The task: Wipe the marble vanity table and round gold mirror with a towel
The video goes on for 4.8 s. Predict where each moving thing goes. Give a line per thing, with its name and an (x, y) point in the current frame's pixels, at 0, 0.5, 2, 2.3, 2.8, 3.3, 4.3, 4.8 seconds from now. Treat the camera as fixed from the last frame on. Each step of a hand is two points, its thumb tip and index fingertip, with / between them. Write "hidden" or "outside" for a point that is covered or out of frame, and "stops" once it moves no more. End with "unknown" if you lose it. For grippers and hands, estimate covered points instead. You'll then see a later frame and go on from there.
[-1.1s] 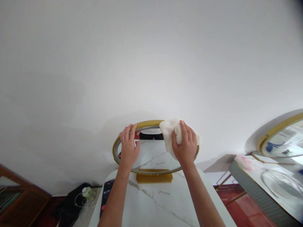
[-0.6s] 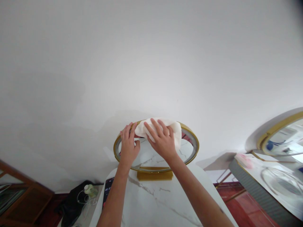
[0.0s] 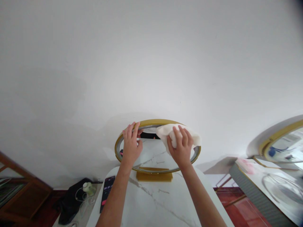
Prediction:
white towel: (177, 136) (167, 149) (152, 154) (142, 153) (141, 152) (138, 155) (145, 171) (149, 175)
left hand: (138, 140)/(140, 123) (138, 140)/(140, 123) (123, 156)/(114, 144) (121, 155)/(114, 144) (118, 160)/(114, 146) (117, 162)/(113, 146) (130, 174)/(129, 165) (131, 177)/(130, 168)
right hand: (169, 138)/(174, 128) (154, 153)/(147, 146) (143, 158)/(133, 152) (133, 159)/(124, 152) (133, 158)/(123, 151) (130, 159)/(121, 153) (138, 174)/(130, 168) (142, 177)/(134, 171)

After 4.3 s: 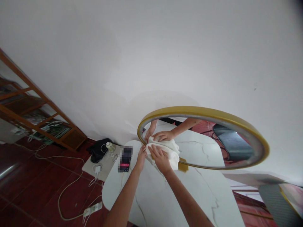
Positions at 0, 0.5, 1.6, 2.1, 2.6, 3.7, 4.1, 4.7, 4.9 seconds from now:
white towel: (164, 156) (166, 160) (188, 173) (193, 176) (231, 184) (246, 176) (257, 179) (246, 182) (270, 177)
left hand: (148, 153)/(147, 144) (148, 155)/(147, 146) (167, 162)/(167, 156) (173, 165)/(172, 160) (190, 173)/(192, 170) (253, 165)/(274, 157) (252, 165)/(275, 157) (259, 168)/(280, 158) (260, 168)/(283, 159)
right hand: (156, 156)/(149, 148) (159, 159)/(152, 151) (184, 171)/(179, 161) (189, 172)/(184, 162) (227, 183)/(232, 176) (236, 174)/(251, 168) (242, 174)/(257, 168) (239, 179)/(248, 171) (271, 180)/(286, 172)

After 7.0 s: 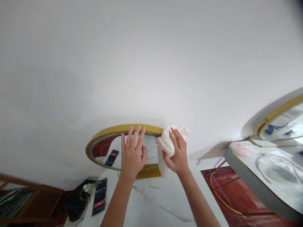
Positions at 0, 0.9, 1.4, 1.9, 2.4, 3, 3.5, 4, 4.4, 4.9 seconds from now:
white towel: (169, 144) (159, 139) (153, 147) (155, 161) (150, 165) (149, 165) (147, 160) (147, 160) (144, 166) (134, 169)
left hand: (141, 145)/(145, 129) (110, 148)/(105, 132) (109, 148)/(105, 132) (110, 159)/(109, 147) (122, 166)/(126, 161) (123, 165)/(127, 161) (123, 164)/(126, 162) (112, 167)/(107, 167) (111, 165)/(104, 163) (109, 170)/(103, 163)
right hand: (164, 152)/(167, 132) (146, 152)/(145, 133) (140, 157)/(134, 146) (148, 168)/(137, 163) (145, 170)/(133, 165) (144, 170)/(132, 165) (142, 166)/(133, 159) (141, 166)/(133, 158) (138, 170)/(127, 166) (124, 174)/(115, 169)

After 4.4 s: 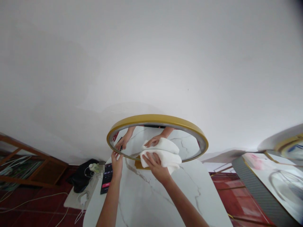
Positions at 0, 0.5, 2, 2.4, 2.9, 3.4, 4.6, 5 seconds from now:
white towel: (161, 160) (149, 160) (128, 154) (134, 158) (137, 160) (147, 166) (169, 181) (171, 178)
left hand: (123, 152)/(116, 148) (122, 157)/(116, 149) (120, 159)/(116, 150) (119, 160)/(116, 150) (119, 160)/(116, 151) (126, 163)/(126, 155) (139, 177)/(141, 165) (153, 173)/(153, 163)
right hand: (153, 163)/(143, 156) (138, 163)/(131, 157) (121, 156)/(112, 149) (127, 161)/(119, 154) (129, 163)/(121, 157) (141, 167)/(132, 161) (168, 174)/(164, 165) (172, 173)/(169, 163)

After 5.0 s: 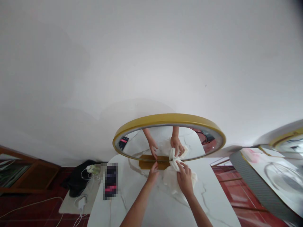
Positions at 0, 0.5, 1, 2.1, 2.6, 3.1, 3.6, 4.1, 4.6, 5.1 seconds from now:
white towel: (179, 177) (187, 173) (194, 172) (215, 167) (212, 168) (224, 158) (225, 159) (228, 156) (212, 167) (211, 165)
left hand: (160, 173)/(159, 162) (163, 167)/(161, 161) (165, 167)/(162, 161) (228, 154)/(240, 140) (225, 154)/(235, 140) stops
right hand: (180, 172)/(176, 162) (187, 171)/(184, 161) (198, 170)/(198, 160) (211, 167)/(211, 155) (215, 164)/(219, 154) (226, 156)/(229, 146) (227, 158)/(228, 147) (226, 159)/(228, 147) (216, 164)/(219, 156) (209, 164)/(211, 156)

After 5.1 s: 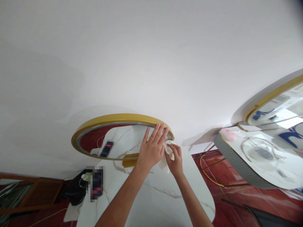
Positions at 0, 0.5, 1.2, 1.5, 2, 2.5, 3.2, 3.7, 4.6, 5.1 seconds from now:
white towel: (169, 152) (175, 142) (171, 149) (171, 151) (171, 150) (169, 150) (158, 188) (156, 196) (144, 214) (144, 201)
left hand: (164, 142)/(169, 128) (164, 142)/(169, 128) (163, 143)/(168, 128) (163, 143)/(167, 128) (164, 143)/(167, 128) (163, 143)/(166, 128) (142, 191)/(143, 180) (142, 193)/(142, 193) (125, 209)/(128, 212) (126, 211)/(124, 200)
right hand: (168, 152)/(168, 144) (175, 142)/(173, 134) (174, 143)/(174, 135) (175, 143)/(175, 135) (171, 146)/(174, 139) (169, 147)/(171, 140) (158, 181)/(158, 173) (163, 199)/(161, 184) (162, 194)/(166, 195) (165, 183)/(169, 175)

